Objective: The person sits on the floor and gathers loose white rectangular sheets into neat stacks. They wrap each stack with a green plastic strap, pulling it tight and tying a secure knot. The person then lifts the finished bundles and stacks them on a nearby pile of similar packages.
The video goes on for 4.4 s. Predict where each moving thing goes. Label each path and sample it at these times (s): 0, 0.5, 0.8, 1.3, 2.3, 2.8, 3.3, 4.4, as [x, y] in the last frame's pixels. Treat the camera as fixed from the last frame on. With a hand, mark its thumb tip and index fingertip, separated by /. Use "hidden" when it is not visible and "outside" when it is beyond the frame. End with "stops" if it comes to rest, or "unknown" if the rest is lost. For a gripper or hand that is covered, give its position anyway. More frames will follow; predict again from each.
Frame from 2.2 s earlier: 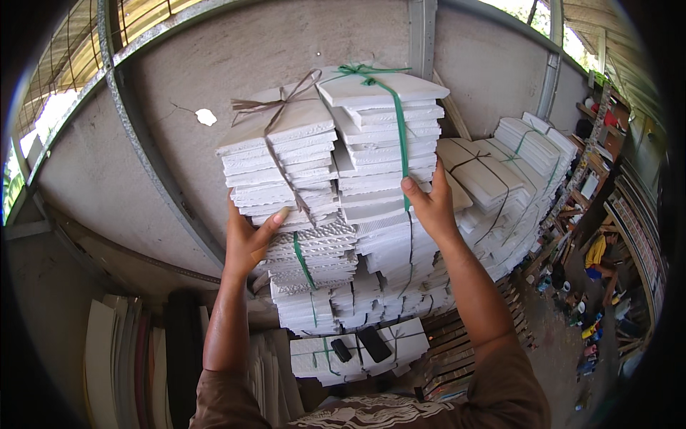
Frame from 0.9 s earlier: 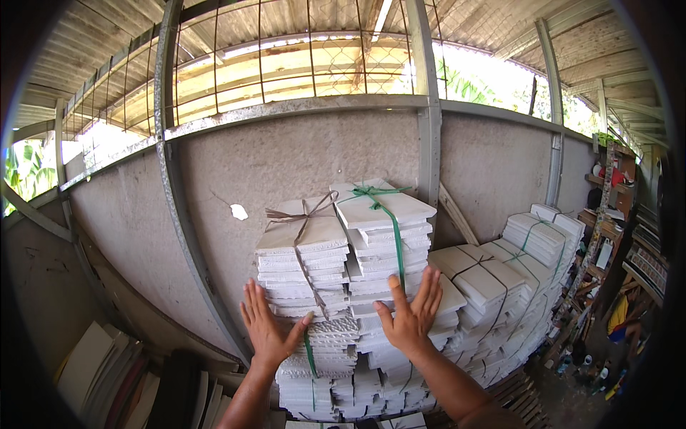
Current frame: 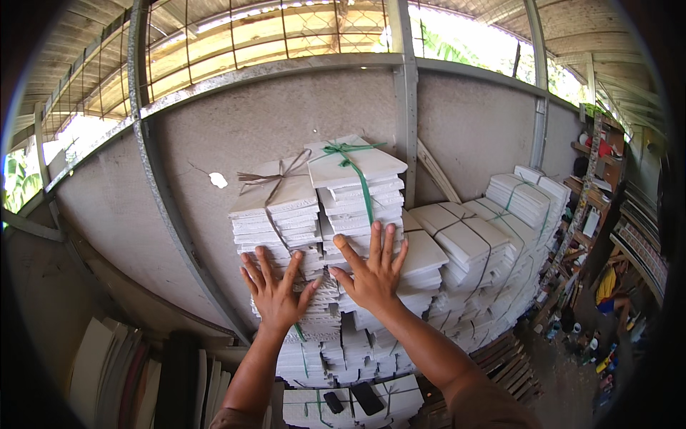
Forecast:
left hand: [316, 283]/[296, 254] [328, 323]/[311, 290] [383, 406]/[392, 373] unknown
right hand: [334, 269]/[339, 239] [344, 308]/[357, 274] [373, 385]/[408, 362] unknown

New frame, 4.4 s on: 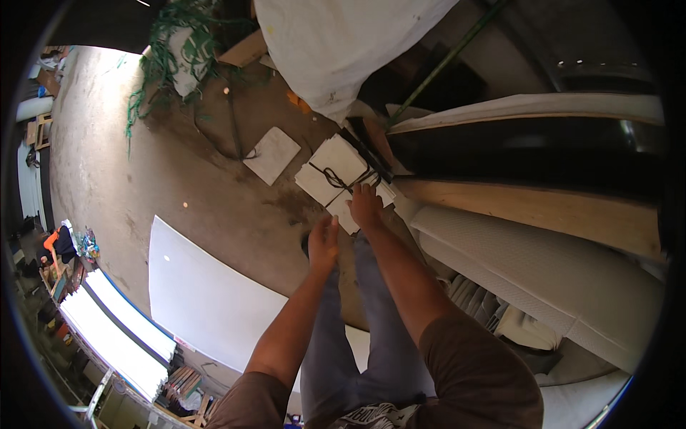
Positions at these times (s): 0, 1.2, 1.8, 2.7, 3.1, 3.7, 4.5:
white sheet bundle with black strap: [337, 177] [294, 232] [287, 240] [269, 257] [276, 281] [399, 406] outside
white and black sheet bundle: [370, 172] [344, 173] [344, 177] [361, 210] [412, 282] [420, 417] outside
left hand: [335, 221]/[330, 217] [309, 249]/[298, 250] [303, 254]/[295, 260] [288, 261]/[272, 266] [302, 301]/[273, 293] [404, 421]/[392, 408] outside
right hand: [351, 200]/[358, 189] [353, 190]/[344, 179] [353, 187]/[351, 185] [359, 225]/[374, 221] [403, 321]/[417, 327] outside outside

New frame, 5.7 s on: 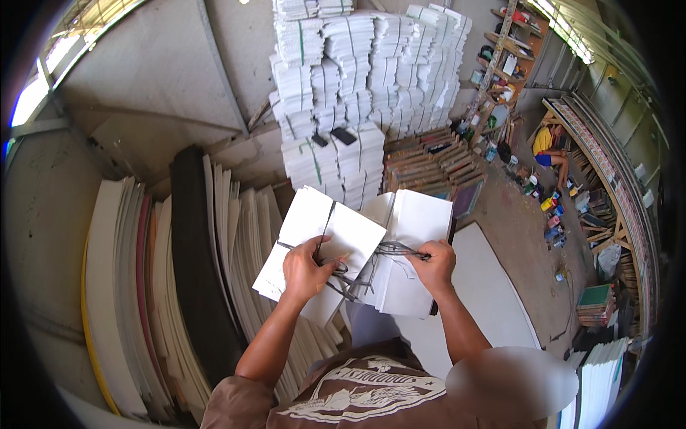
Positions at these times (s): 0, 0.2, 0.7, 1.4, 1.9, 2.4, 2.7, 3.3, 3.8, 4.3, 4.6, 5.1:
white sheet bundle with black strap: [319, 251] [331, 192] [379, 73] outside outside outside outside [371, 8] [367, 11] outside outside [442, 52]
white and black sheet bundle: [407, 252] [408, 206] [437, 95] [453, 12] outside [420, 4] [418, 11] [421, 6] [415, 5] [422, 3] stops
left hand: [341, 262]/[325, 240] [348, 207]/[338, 181] [378, 74]/[377, 57] outside outside outside outside outside outside outside outside [427, 44]/[421, 27]
right hand: [408, 254]/[422, 256] [411, 210]/[423, 212] [444, 98]/[453, 100] outside outside outside outside [429, 11]/[447, 8] [423, 10]/[441, 5] [411, 6]/[417, 1] [416, 8]/[416, 5] [448, 77]/[467, 72]

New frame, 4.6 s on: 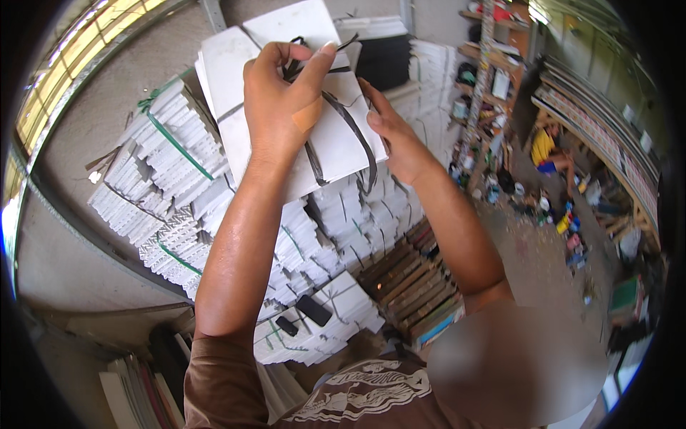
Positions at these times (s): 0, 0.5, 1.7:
white sheet bundle with black strap: [292, 102] [449, 260] [377, 391]
left hand: [329, 55]/[304, 66] [413, 264]/[390, 216] [369, 377]/[365, 372]
right hand: [361, 121]/[356, 87] [461, 315]/[496, 258] [378, 408]/[391, 411]

